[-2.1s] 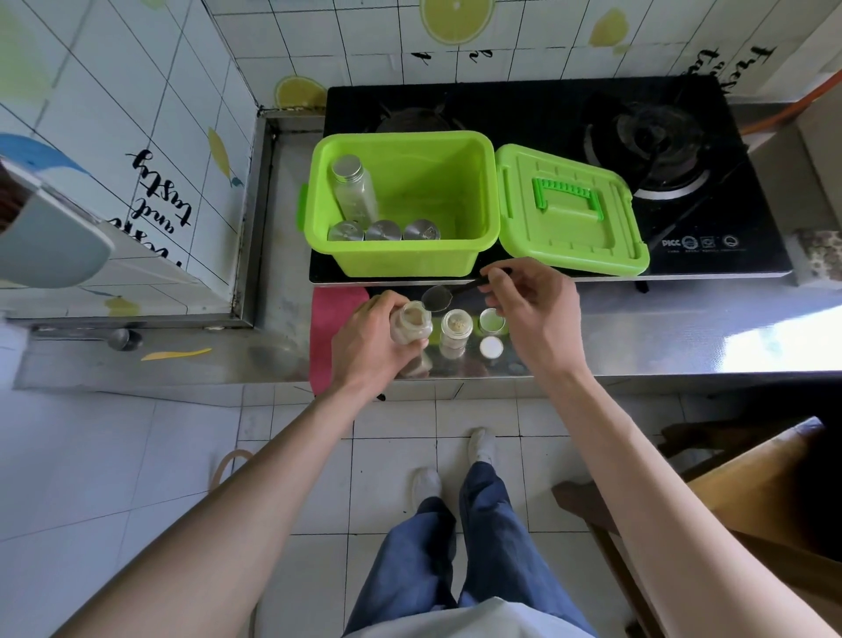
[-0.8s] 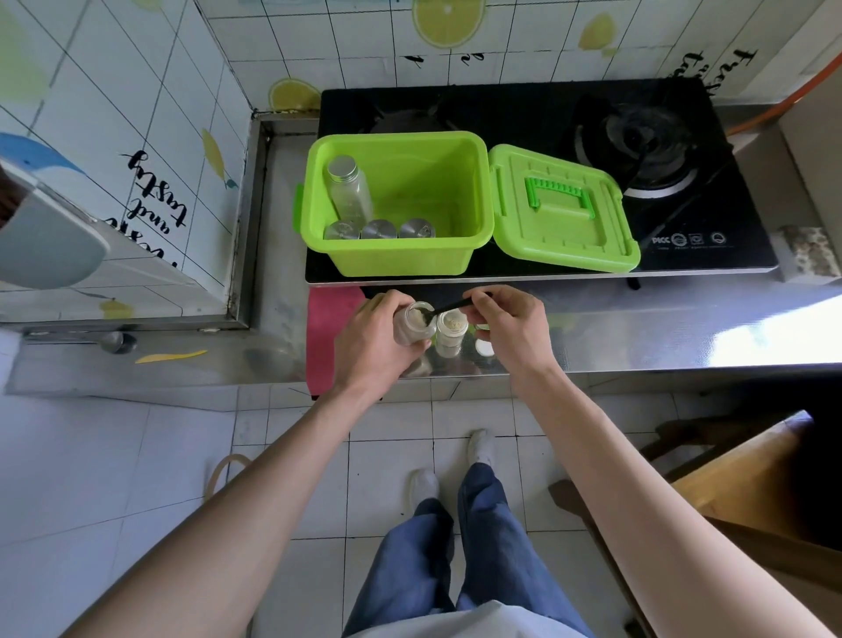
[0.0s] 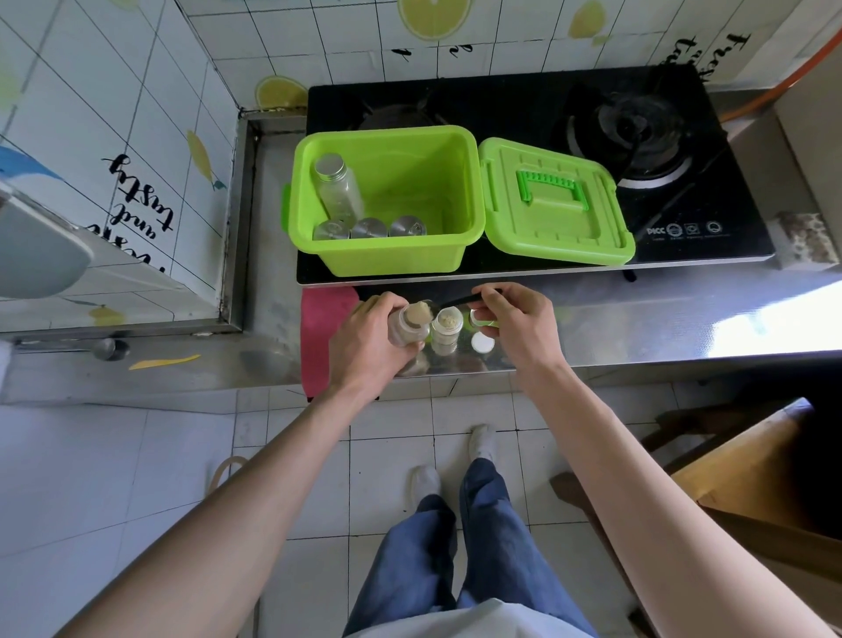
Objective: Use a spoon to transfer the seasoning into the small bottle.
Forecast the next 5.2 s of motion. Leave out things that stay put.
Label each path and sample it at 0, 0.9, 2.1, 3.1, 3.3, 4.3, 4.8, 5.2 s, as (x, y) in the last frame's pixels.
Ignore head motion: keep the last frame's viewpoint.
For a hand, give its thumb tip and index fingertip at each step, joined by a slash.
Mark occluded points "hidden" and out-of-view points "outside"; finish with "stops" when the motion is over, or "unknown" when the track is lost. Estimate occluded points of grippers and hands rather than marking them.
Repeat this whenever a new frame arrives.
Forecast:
small black spoon: (454, 303) (481, 303) (460, 309) (436, 299) (417, 312) (450, 311) (461, 307) (481, 300)
left hand: (424, 342)/(406, 310) (413, 347)/(396, 318) (409, 347)/(391, 318) (420, 338)/(403, 309) (420, 337)/(406, 309) (425, 346)/(409, 315) stops
right hand: (491, 291)/(476, 297) (507, 291)/(496, 294) (461, 299)/(457, 303) (458, 284)/(450, 288) (425, 300)/(423, 307) (478, 300)/(464, 302) (494, 298)/(480, 299) (515, 294)/(501, 295)

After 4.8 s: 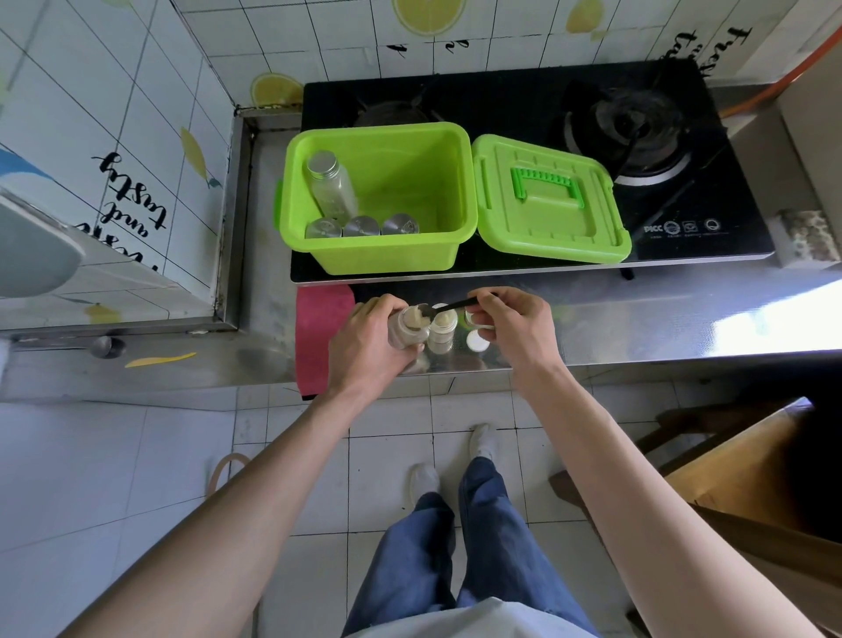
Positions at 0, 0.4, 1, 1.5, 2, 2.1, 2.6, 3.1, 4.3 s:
large clear seasoning bottle: (407, 329) (403, 330) (383, 333) (384, 331) (385, 329) (388, 329) (399, 325) (407, 315) (405, 313)
small black spoon: (453, 305) (474, 299) (456, 302) (444, 309) (447, 309) (450, 307) (447, 290) (423, 303) (441, 301)
left hand: (421, 345)/(404, 313) (418, 348)/(402, 318) (399, 349)/(382, 322) (401, 348)/(383, 318) (404, 345)/(384, 317) (407, 344)/(387, 316) (416, 337)/(391, 311) (423, 319)/(389, 306) (426, 325)/(395, 298)
right hand: (486, 296)/(472, 297) (508, 292)/(494, 294) (466, 292)/(461, 300) (448, 304)/(445, 305) (450, 301)/(445, 304) (454, 301)/(448, 304) (481, 276)/(470, 282) (446, 289)/(440, 298) (473, 289)/(459, 292)

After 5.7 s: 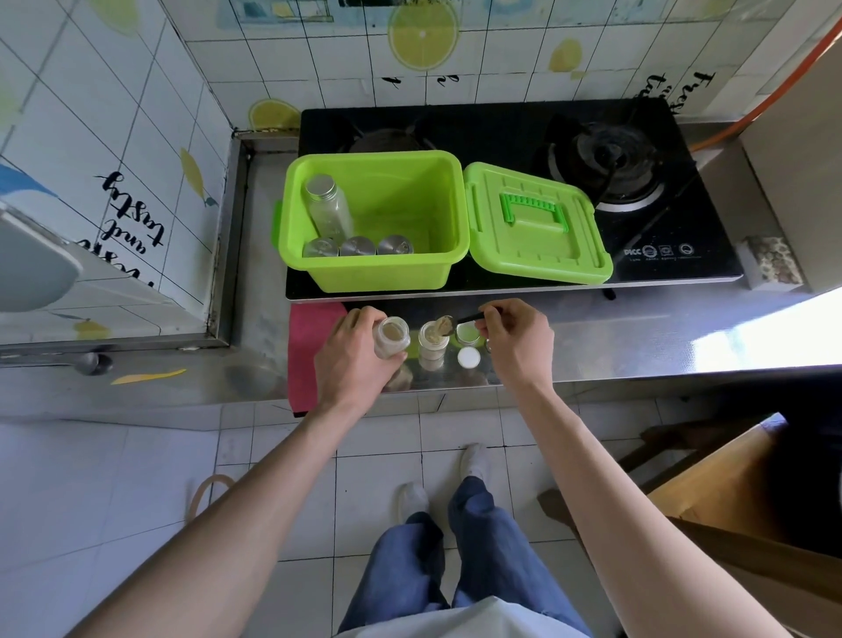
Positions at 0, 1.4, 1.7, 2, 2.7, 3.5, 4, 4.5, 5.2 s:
large clear seasoning bottle: (389, 338) (388, 336) (392, 336) (394, 340) (394, 342) (356, 360) (352, 370) (373, 364) (377, 367)
small black spoon: (468, 318) (447, 322) (451, 324) (453, 328) (458, 337) (399, 355) (397, 356) (404, 354) (404, 354)
left hand: (404, 354)/(383, 326) (402, 350)/(381, 325) (406, 348)/(386, 325) (409, 352)/(389, 327) (411, 357)/(390, 330) (375, 372)/(351, 352) (369, 384)/(346, 362) (390, 379)/(368, 354) (394, 381)/(372, 358)
right hand: (491, 309)/(480, 314) (450, 315)/(446, 319) (463, 320)/(455, 323) (465, 329)/(457, 330) (476, 340)/(466, 336) (407, 376)/(410, 375) (397, 378)/(398, 380) (423, 403)/(415, 390) (464, 365)/(483, 356)

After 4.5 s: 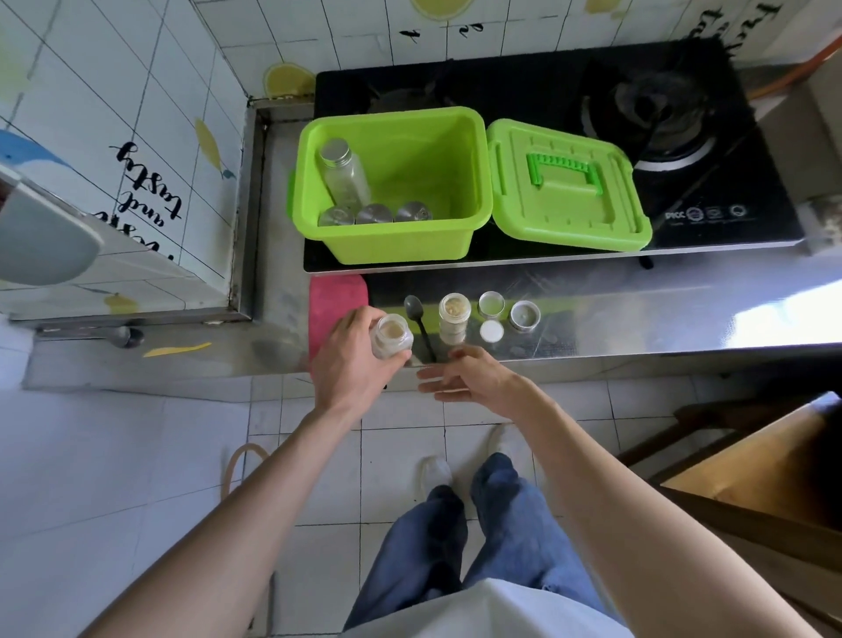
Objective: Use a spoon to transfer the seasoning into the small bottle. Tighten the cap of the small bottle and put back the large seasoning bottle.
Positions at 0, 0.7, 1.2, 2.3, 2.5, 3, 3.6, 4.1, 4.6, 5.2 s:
large clear seasoning bottle: (391, 337) (395, 340) (400, 342) (422, 299) (421, 300) (421, 284) (428, 259) (427, 280) (432, 272) (442, 273)
white plastic inner plug: (491, 332) (491, 332) (487, 342) (434, 279) (416, 282) (409, 261) (428, 229) (422, 240) (424, 229) (427, 234)
left hand: (408, 352)/(386, 326) (412, 354)/(390, 331) (416, 357)/(395, 333) (442, 319)/(423, 273) (440, 319)/(417, 261) (446, 297)/(407, 236) (458, 269)/(425, 213) (409, 227)/(434, 233) (412, 229)/(445, 237) (425, 214)/(439, 242)
right hand: (443, 377)/(435, 364) (486, 339)/(506, 330) (479, 345)/(503, 338) (426, 286)/(432, 247) (419, 286)/(417, 252) (412, 265)/(415, 244) (429, 236)/(416, 258) (425, 247)/(408, 270) (424, 235)/(414, 255) (433, 213)/(417, 246)

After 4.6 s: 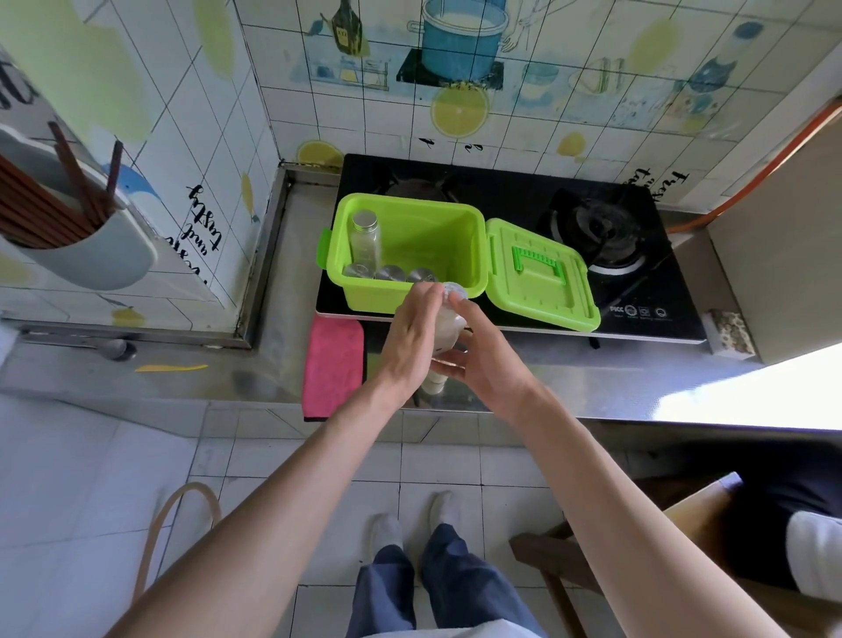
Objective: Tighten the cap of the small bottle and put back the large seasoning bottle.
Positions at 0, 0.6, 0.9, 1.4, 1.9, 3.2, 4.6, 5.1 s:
large clear seasoning bottle: (446, 325) (453, 326) (452, 345) (425, 362) (417, 369) (417, 348) (437, 352) (455, 320)
white plastic inner plug: (453, 292) (453, 296) (455, 317) (428, 338) (420, 346) (428, 327) hidden hidden
silver metal screw cap: (472, 360) (472, 360) (472, 360) (472, 360) (471, 361) (458, 333) (454, 323) (473, 277)
left hand: (437, 291)/(458, 300) (450, 282)/(455, 303) (459, 305)/(457, 331) (435, 339)/(435, 349) (449, 361)/(427, 370) (456, 349)/(432, 332) (466, 354)/(453, 339) (492, 318)/(478, 303)
right hand: (449, 296)/(429, 310) (455, 281)/(429, 304) (457, 296)/(425, 337) (473, 355)/(472, 378) (476, 368)/(488, 354) (448, 349)/(458, 322) (444, 321)/(453, 316) (461, 281)/(488, 281)

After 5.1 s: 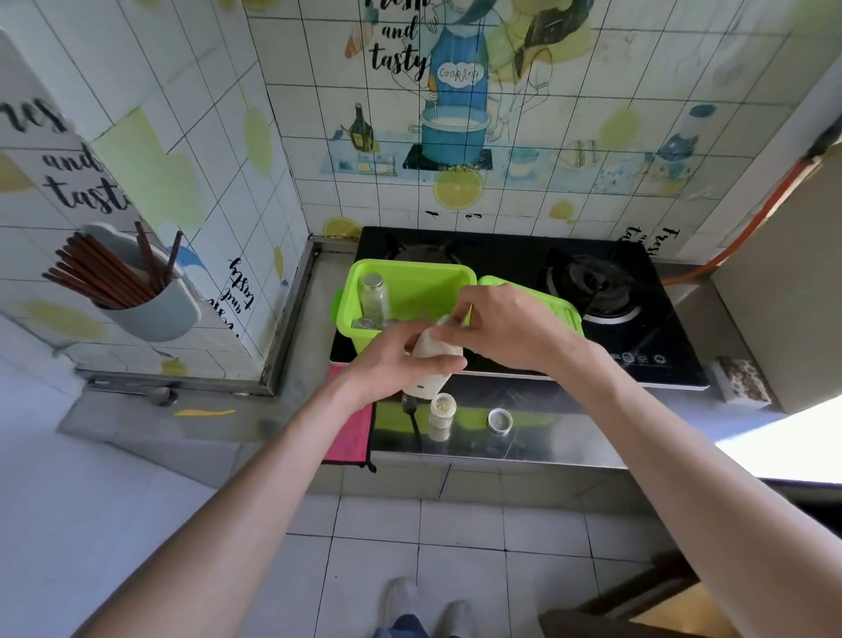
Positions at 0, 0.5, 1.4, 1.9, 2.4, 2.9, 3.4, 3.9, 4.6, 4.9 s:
large clear seasoning bottle: (433, 362) (447, 342) (418, 326) (391, 340) (390, 300) (401, 277) (399, 286) (394, 295) stops
silver metal screw cap: (449, 325) (467, 310) (440, 309) (412, 310) (409, 268) (410, 245) (403, 265) (395, 278) stops
left hand: (462, 359)/(454, 347) (479, 350)/(469, 329) (454, 341)/(426, 319) (427, 341)/(415, 331) (414, 316)/(396, 291) (351, 298)/(358, 287) (347, 309)/(346, 289) (343, 312)/(345, 288) (352, 315)/(348, 289) (354, 315)/(349, 289)
right hand: (432, 327)/(460, 328) (451, 303)/(478, 302) (417, 298)/(448, 306) (391, 308)/(422, 304) (392, 263)/(425, 268) (395, 243)/(430, 245) (388, 269)/(419, 262) (388, 285)/(413, 274) (388, 291)/(416, 277) (382, 291)/(417, 278)

